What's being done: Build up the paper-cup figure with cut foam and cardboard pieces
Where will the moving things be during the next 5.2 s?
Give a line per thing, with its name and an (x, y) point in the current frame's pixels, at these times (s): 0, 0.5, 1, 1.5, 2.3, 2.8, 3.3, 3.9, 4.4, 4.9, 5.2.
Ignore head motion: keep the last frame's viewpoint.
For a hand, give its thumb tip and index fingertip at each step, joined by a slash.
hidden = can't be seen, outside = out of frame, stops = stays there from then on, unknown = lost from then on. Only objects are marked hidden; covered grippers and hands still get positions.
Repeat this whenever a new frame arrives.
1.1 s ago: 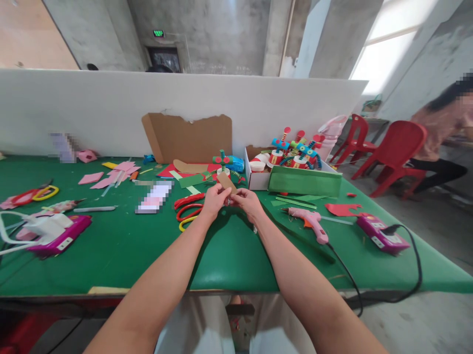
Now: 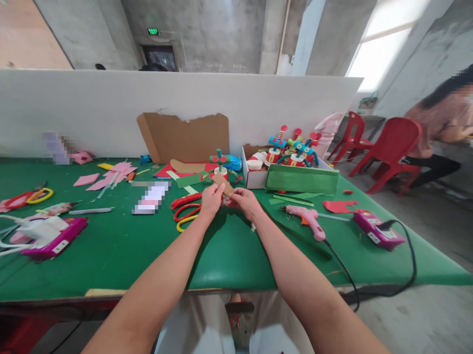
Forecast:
left hand: (225, 184)/(222, 196) (229, 185)/(225, 192) (230, 187)/(227, 192) (228, 184)/(226, 188) (232, 189)/(232, 195) (227, 182)/(222, 189) (228, 186)/(226, 194) (227, 183)/(224, 191) (231, 188)/(227, 196) (229, 184)/(226, 191) (229, 185)/(226, 192)

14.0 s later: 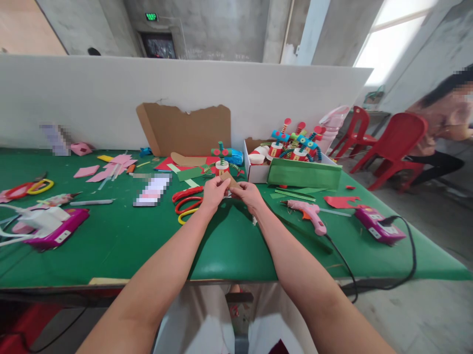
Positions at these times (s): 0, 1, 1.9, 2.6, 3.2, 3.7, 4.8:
brown cardboard strip: (230, 180) (230, 180) (230, 179) (232, 180) (231, 178) (240, 175) (232, 189)
left hand: (231, 178)/(226, 186) (232, 178)/(228, 183) (230, 178)/(228, 183) (234, 181)/(229, 187) (233, 180)/(230, 185) (240, 180)/(235, 184) (232, 172)/(230, 176)
right hand: (228, 188)/(231, 189) (230, 184)/(232, 187) (233, 182)/(234, 182) (235, 181)/(236, 184) (235, 179)/(236, 183) (240, 174)/(247, 186) (239, 175)/(235, 180)

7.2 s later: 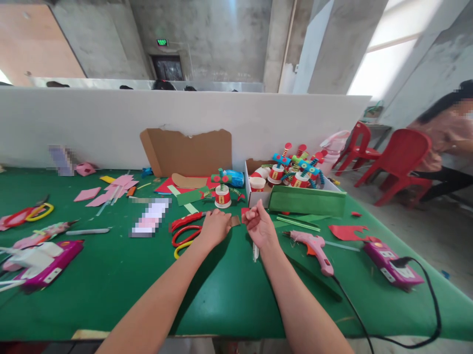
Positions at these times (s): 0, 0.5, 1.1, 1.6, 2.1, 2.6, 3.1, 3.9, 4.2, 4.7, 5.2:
brown cardboard strip: (234, 221) (232, 223) (231, 207) (224, 207) stops
left hand: (228, 225)/(232, 221) (228, 218)/(229, 220) (236, 210)/(231, 217) (233, 209)/(231, 215) (235, 213)/(231, 216) (235, 211)/(231, 218) (232, 208)/(228, 217) stops
right hand: (253, 201)/(252, 207) (246, 205)/(245, 203) (232, 211)/(234, 218) (227, 217)/(228, 218) (229, 216)/(234, 218) (230, 215)/(236, 218) (227, 219)/(232, 219) (230, 215)/(232, 218) (231, 215)/(235, 218) (229, 215)/(232, 216) (228, 215)/(230, 218)

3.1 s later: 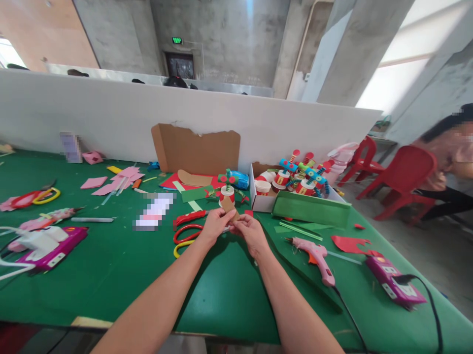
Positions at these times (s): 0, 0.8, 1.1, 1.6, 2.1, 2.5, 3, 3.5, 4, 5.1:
brown cardboard strip: (230, 208) (231, 207) (233, 209) (229, 207) (231, 207) (231, 206) (237, 214) (231, 208) (232, 209) (238, 216)
right hand: (231, 220)/(236, 220) (235, 216)/(237, 220) (236, 216)/(239, 220) (234, 216)/(237, 218) (233, 216)/(234, 219) (233, 217)/(234, 219) (235, 217)/(239, 220) (238, 214)/(239, 217) (238, 215)/(241, 218) (243, 216)/(243, 218)

